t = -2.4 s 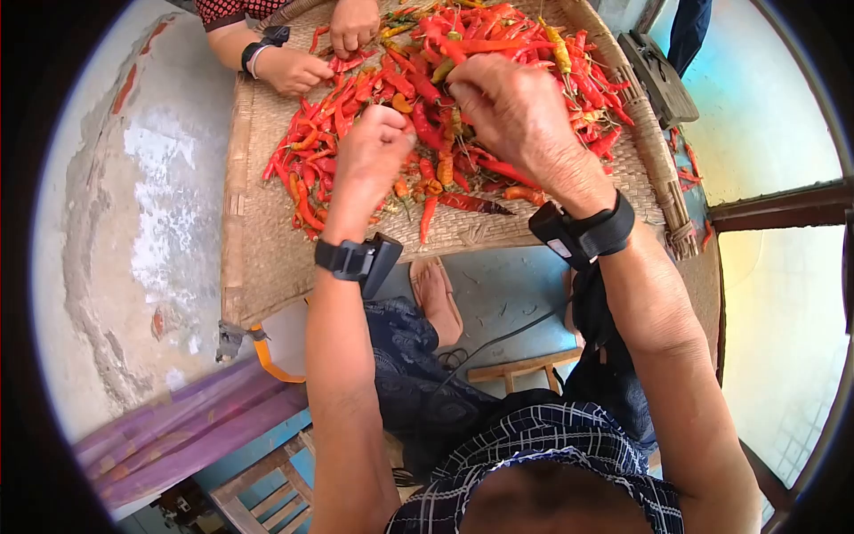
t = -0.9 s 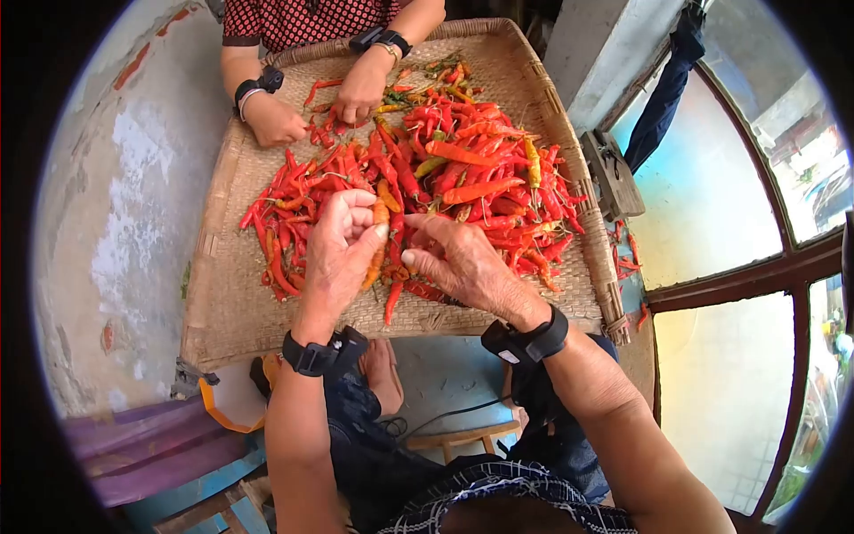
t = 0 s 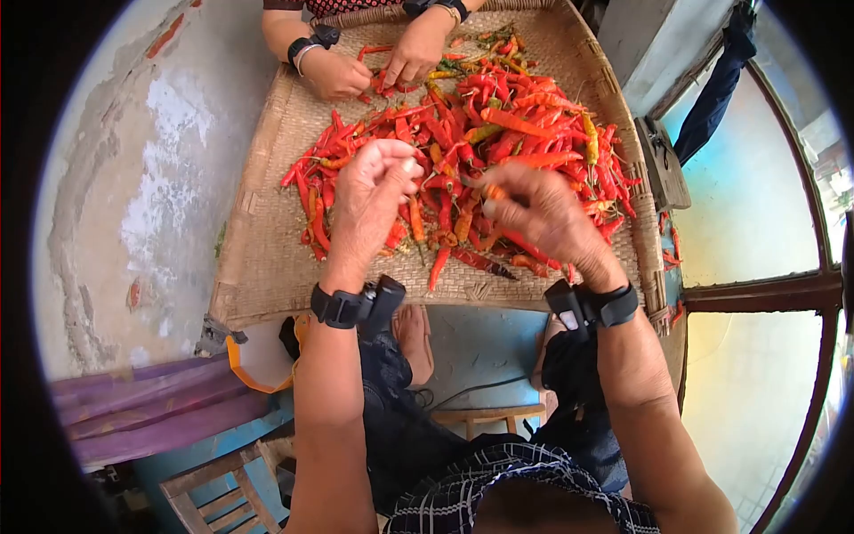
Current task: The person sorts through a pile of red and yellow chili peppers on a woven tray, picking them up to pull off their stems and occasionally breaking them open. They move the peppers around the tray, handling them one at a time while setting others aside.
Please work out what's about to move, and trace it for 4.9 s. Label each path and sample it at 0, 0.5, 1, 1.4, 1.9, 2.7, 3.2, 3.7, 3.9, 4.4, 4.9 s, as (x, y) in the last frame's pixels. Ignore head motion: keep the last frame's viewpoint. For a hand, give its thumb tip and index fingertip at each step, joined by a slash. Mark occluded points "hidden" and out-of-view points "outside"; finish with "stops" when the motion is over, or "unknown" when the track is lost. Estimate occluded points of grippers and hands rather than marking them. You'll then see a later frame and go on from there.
wrinkled yellow-orange chili pepper: (495, 194) (519, 123) (519, 123) (519, 123) (519, 123) (519, 123) hidden hidden hidden hidden hidden
smooth orange chili pepper: hidden hidden (465, 173) (536, 103) (536, 103) hidden hidden hidden hidden hidden hidden
plump red chili pepper: hidden hidden hidden hidden (470, 173) (529, 107) hidden hidden hidden hidden hidden
long red chili pepper: hidden hidden hidden hidden hidden (451, 172) (520, 137) hidden hidden hidden hidden
short orange-red chili pepper: hidden hidden hidden hidden hidden hidden hidden hidden (397, 151) (470, 127) hidden
left hand: (413, 161)/(413, 152) (425, 218)/(423, 205) (421, 174)/(418, 173) (423, 197)/(421, 170) (453, 199)/(444, 176) (428, 168)/(426, 167) (380, 179)/(380, 161) (382, 207)/(382, 202) (392, 168)/(386, 175) (397, 173)/(390, 155) (412, 130)/(415, 115)
right hand: (486, 207)/(482, 189) (520, 156)/(520, 146) (465, 205)/(477, 195) (518, 160)/(518, 144) (468, 198)/(471, 189) (488, 185)/(485, 165) (491, 154)/(489, 155) (507, 161)/(523, 118) (513, 159)/(520, 126) (513, 162)/(513, 139) (510, 169)/(508, 152)

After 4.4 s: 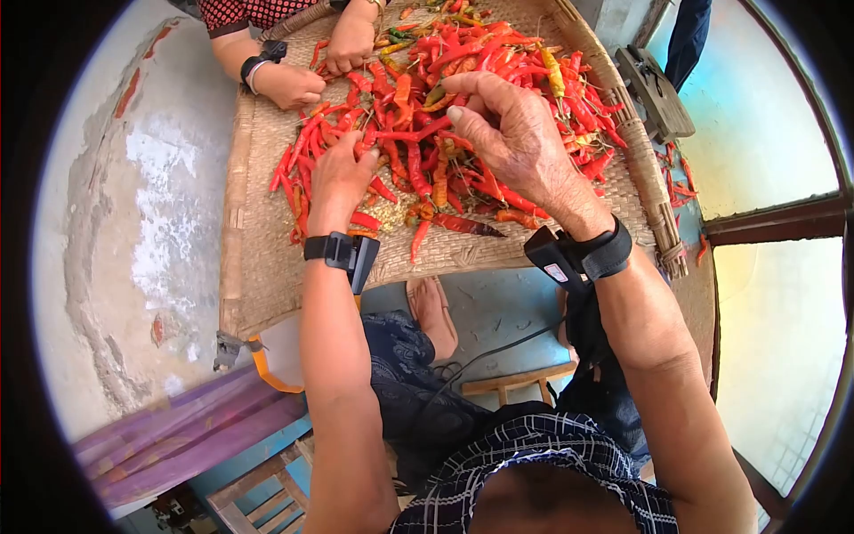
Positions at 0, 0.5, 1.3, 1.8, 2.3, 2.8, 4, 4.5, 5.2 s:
broad red chili pepper: hidden (365, 110) (427, 120) (440, 133) (442, 143) (435, 154) (439, 154) (439, 154) hidden
left hand: (365, 155)/(355, 139) (355, 110)/(354, 96) (397, 154)/(395, 140) (396, 135)/(408, 122) (366, 172)/(353, 154) (327, 135)/(337, 149) (350, 147)/(341, 139) (381, 155)/(352, 138) (415, 154)/(411, 139)
right hand: (456, 114)/(452, 90) (453, 121)/(450, 105) (450, 129)/(447, 118) (447, 144)/(437, 114) (454, 149)/(456, 129) (439, 168)/(430, 139) (460, 92)/(471, 73) (456, 116)/(460, 88) (420, 147)/(424, 127)

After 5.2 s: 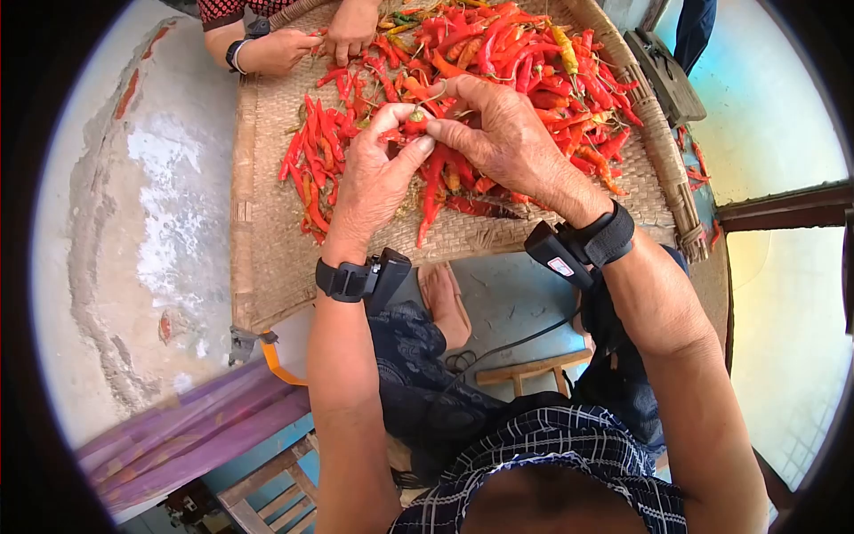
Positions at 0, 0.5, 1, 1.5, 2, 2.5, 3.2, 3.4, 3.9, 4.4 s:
large wrinkled red chili pepper: (416, 124) (406, 123) (450, 88) (521, 82) stops
long tapered red chili pepper: hidden hidden hidden hidden hidden (390, 109) (308, 128) (312, 131) (303, 143) hidden
pointed red chili pepper: hidden hidden hidden hidden (375, 201) (375, 201) (375, 201) (375, 201) (390, 182) (407, 165)
left hand: (427, 133)/(423, 118) (408, 119)/(410, 121) (434, 136)/(435, 134) (415, 121)/(417, 106) (321, 191)/(307, 182) (384, 140)/(376, 122) (324, 123)/(333, 123) (313, 135)/(315, 128) (367, 181)/(368, 167) (390, 157)/(386, 151)
right hand: (433, 125)/(437, 105) (502, 52)/(505, 31) (475, 62)/(478, 65) (434, 138)/(437, 115) (486, 69)/(487, 40) (421, 156)/(427, 141) (424, 168)/(423, 166) (440, 134)/(428, 121) (446, 124)/(442, 110) (440, 165)/(445, 159)

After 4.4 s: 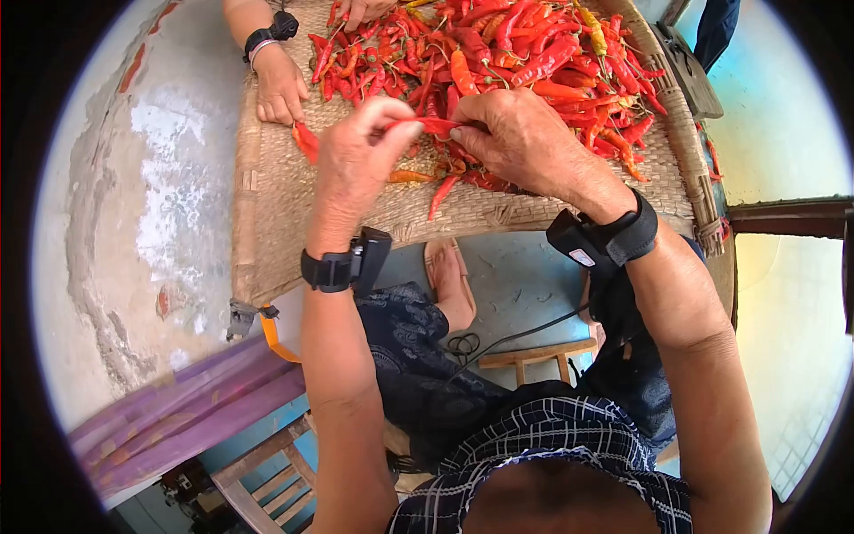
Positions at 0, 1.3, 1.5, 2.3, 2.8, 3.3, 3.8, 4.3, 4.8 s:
curved orange chili pepper: (408, 176) (334, 115) stops
left hand: (409, 124)/(405, 118) (356, 158)/(348, 158) (298, 153)/(278, 153) (419, 151)/(421, 129) (339, 129)/(325, 122) (302, 123)/(286, 111) (341, 126)/(332, 133) (421, 115)/(414, 113) (416, 99)/(405, 73)
right hand: (461, 135)/(467, 130) (467, 130)/(475, 125) (463, 132)/(471, 127) (459, 151)/(461, 144) (460, 134)/(465, 127) (470, 121)/(475, 118) (491, 107)/(497, 103) (495, 93)/(509, 92) (503, 93)/(515, 92)

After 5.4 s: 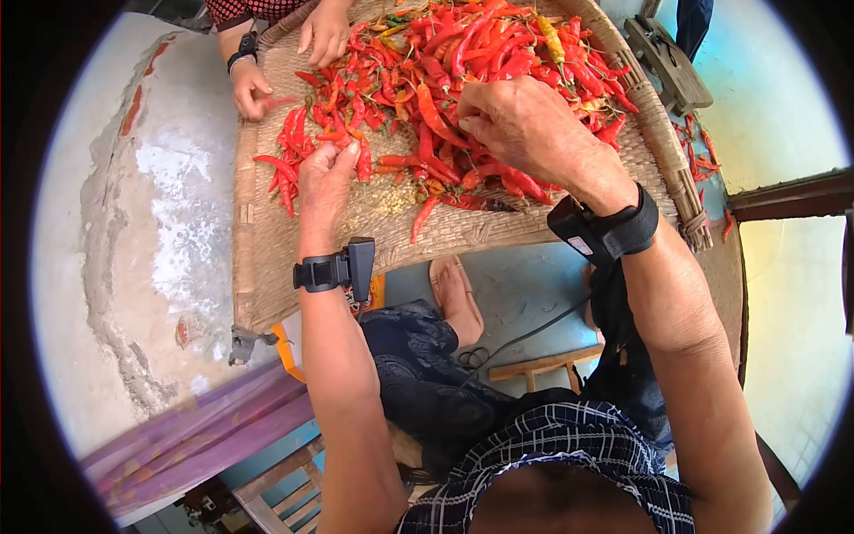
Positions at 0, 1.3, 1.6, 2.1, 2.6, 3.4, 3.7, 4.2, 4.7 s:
left hand: (355, 145)/(354, 159) (292, 165)/(276, 169) (433, 148)/(410, 143) (336, 165)/(336, 157) (421, 141)/(404, 145) (336, 154)/(325, 152) (362, 171)/(354, 169) (323, 156)/(306, 156) (371, 164)/(361, 170)
right hand: (469, 120)/(478, 116) (488, 118)/(493, 113) (483, 120)/(490, 115) (484, 121)/(493, 117) (484, 129)/(490, 121) (485, 133)/(487, 123) (483, 127)/(488, 124) stops

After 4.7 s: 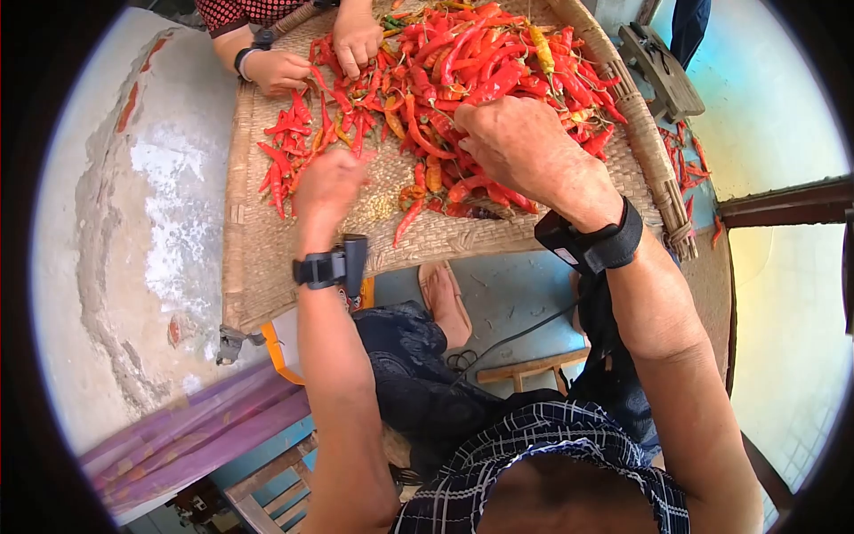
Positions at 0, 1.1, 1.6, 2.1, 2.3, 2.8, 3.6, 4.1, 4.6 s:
slender red chili pepper: (407, 220) (419, 188) hidden hidden hidden hidden hidden hidden hidden
small red chili pepper: hidden hidden hidden hidden hidden hidden (373, 130) (320, 158) hidden
left hand: (362, 169)/(352, 175) (408, 217)/(395, 218) (444, 218)/(443, 196) (450, 218)/(452, 204) (450, 216)/(451, 205) (331, 196)/(324, 193) (370, 145)/(379, 149) (307, 140)/(317, 141) (360, 142)/(348, 130)

